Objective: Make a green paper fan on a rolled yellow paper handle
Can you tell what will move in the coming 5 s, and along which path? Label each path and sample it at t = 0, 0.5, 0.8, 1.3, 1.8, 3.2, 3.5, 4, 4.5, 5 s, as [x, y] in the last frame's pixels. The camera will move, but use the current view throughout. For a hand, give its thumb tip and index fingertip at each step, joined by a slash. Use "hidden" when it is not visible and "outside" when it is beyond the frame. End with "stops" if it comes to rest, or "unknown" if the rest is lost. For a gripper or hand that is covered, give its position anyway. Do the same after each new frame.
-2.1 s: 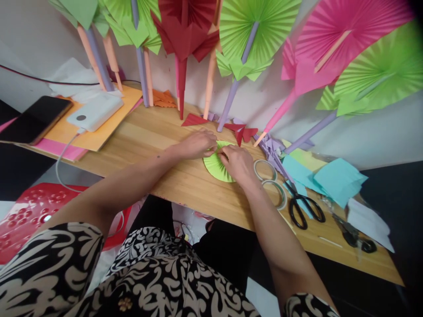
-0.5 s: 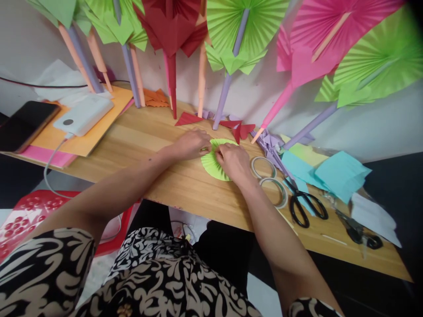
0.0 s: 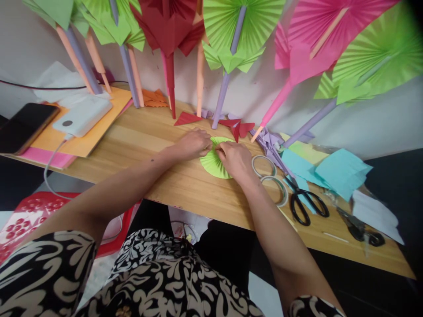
left hand: [207, 147]/[206, 150] [207, 147]/[206, 151] [208, 148]/[206, 151] [199, 141]/[197, 144] [212, 150]/[208, 153] [210, 147]/[215, 135] [210, 144]/[214, 135] [210, 142]/[213, 135] [209, 142]/[213, 130] [207, 142]/[209, 143]

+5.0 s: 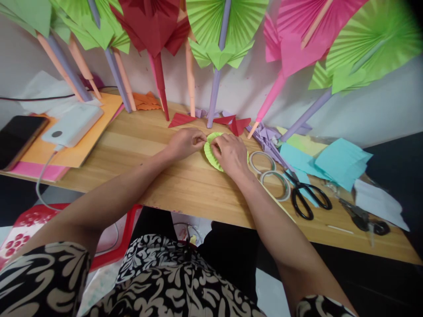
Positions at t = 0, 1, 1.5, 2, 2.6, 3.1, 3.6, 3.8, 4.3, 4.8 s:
green pleated paper fan with yellow handle: [221, 153] [220, 154] [221, 150] [223, 150] [224, 151] [224, 151] [221, 153] [221, 151] [225, 152] [213, 159]
left hand: [203, 142]/[205, 143] [200, 144]/[200, 146] [202, 143]/[205, 139] [202, 145]/[207, 139] [203, 145]/[205, 143] [202, 146]/[203, 147] [200, 146]/[200, 147] [198, 144]/[197, 146] [196, 136]/[193, 141] [192, 129]/[190, 133]
right hand: [213, 144]/[212, 147] [217, 147]/[216, 148] [212, 145]/[211, 147] [209, 143]/[209, 146] [208, 144]/[209, 146] [209, 146]/[209, 146] [215, 146]/[214, 149] [225, 138]/[221, 139] [271, 190]/[266, 186] [258, 199]/[253, 191]

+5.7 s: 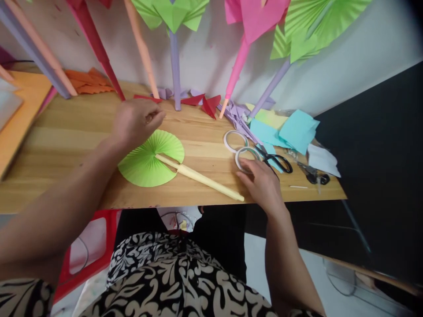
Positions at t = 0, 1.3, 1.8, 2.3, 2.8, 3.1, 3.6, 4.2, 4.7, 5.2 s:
white tape roll with green-marked core: [248, 159] [231, 202] [227, 230] [232, 208] [237, 194] [251, 212] [244, 170] [229, 162] [240, 173] [249, 190]
large black scissors: [272, 158] [272, 158] [272, 158] [272, 158] [272, 158] [272, 158] [270, 160] [298, 176] [255, 213] [254, 216]
left hand: [162, 114]/[156, 122] [216, 196]/[212, 194] [217, 232]/[214, 233] [215, 202]/[212, 198] [221, 195]/[220, 199] [246, 214]/[239, 220] [220, 165]/[218, 169] [205, 158]/[207, 165] [216, 166]/[215, 174] [219, 170]/[213, 181]
right hand: [240, 171]/[239, 161] [253, 202]/[242, 180] [243, 218]/[232, 193] [235, 215]/[226, 198] [236, 204]/[231, 191] [258, 215]/[261, 206] [272, 171]/[269, 162] [298, 183]/[287, 159] [257, 214]/[229, 199] [256, 215]/[231, 202]

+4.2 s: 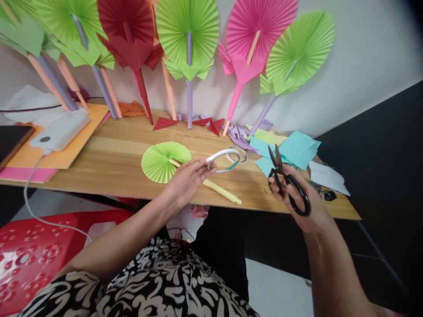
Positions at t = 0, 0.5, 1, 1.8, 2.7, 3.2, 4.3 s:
white tape roll with green-marked core: [223, 161] [230, 166] [234, 176] [237, 175] [206, 169] [211, 170] [201, 185]
large black scissors: [286, 180] [243, 202] [242, 203] [239, 203] [247, 195] [238, 184] [236, 194]
left hand: [206, 159]/[207, 163] [213, 163]/[212, 168] [214, 164]/[210, 171] [215, 172]/[211, 178] [199, 161]/[197, 168] [206, 164]/[202, 172] [196, 175]/[190, 185]
right hand: [282, 183]/[277, 166] [242, 199]/[224, 193] [242, 200]/[225, 194] [241, 196]/[225, 194] [251, 193]/[228, 192] [241, 179]/[220, 186] [238, 186]/[222, 196]

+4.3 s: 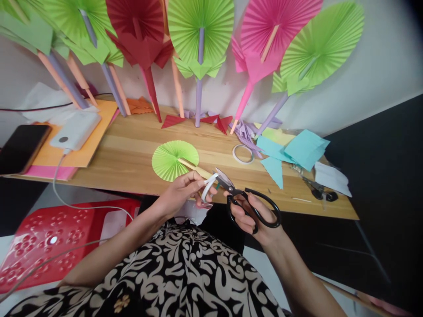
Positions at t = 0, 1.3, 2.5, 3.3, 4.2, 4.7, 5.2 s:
white tape roll with green-marked core: [210, 188] [220, 185] [254, 158] [256, 161] stops
large black scissors: [244, 199] [263, 182] hidden [263, 182] stops
small strip of tape: hidden hidden hidden [204, 148] [184, 141] hidden hidden
left hand: [207, 180]/[201, 188] [220, 175]/[213, 182] [163, 154]/[169, 151] [186, 161]/[184, 161] [186, 158]/[181, 164] [187, 159]/[180, 165] [189, 159]/[183, 166]
right hand: [246, 193]/[230, 200] [264, 178]/[259, 170] [246, 157]/[243, 163] [203, 173]/[202, 153] [196, 161]/[187, 146] [197, 163]/[189, 149] [199, 164]/[191, 149]

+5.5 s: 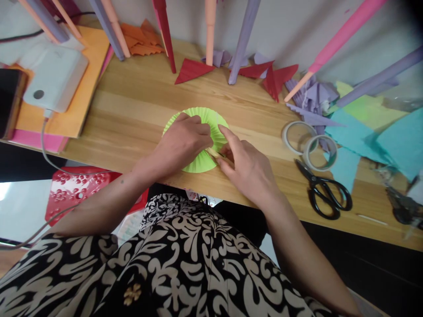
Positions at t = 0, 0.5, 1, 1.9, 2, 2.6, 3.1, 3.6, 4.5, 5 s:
left hand: [212, 142]/[201, 149] [215, 144]/[204, 148] [213, 150]/[205, 157] [219, 150]/[213, 152] [219, 151]/[213, 151] [207, 141]/[204, 137] [209, 140]/[199, 143] [214, 150]/[201, 154] [225, 161]/[216, 163] [226, 157]/[219, 158]
right hand: [221, 157]/[218, 127] [223, 155]/[222, 126] [224, 157]/[222, 127] [224, 155]/[222, 127] [223, 156]/[222, 127] [223, 158]/[222, 130] [223, 160]/[221, 130] [224, 163]/[222, 132] [227, 162]/[226, 131] [226, 164]/[225, 132]

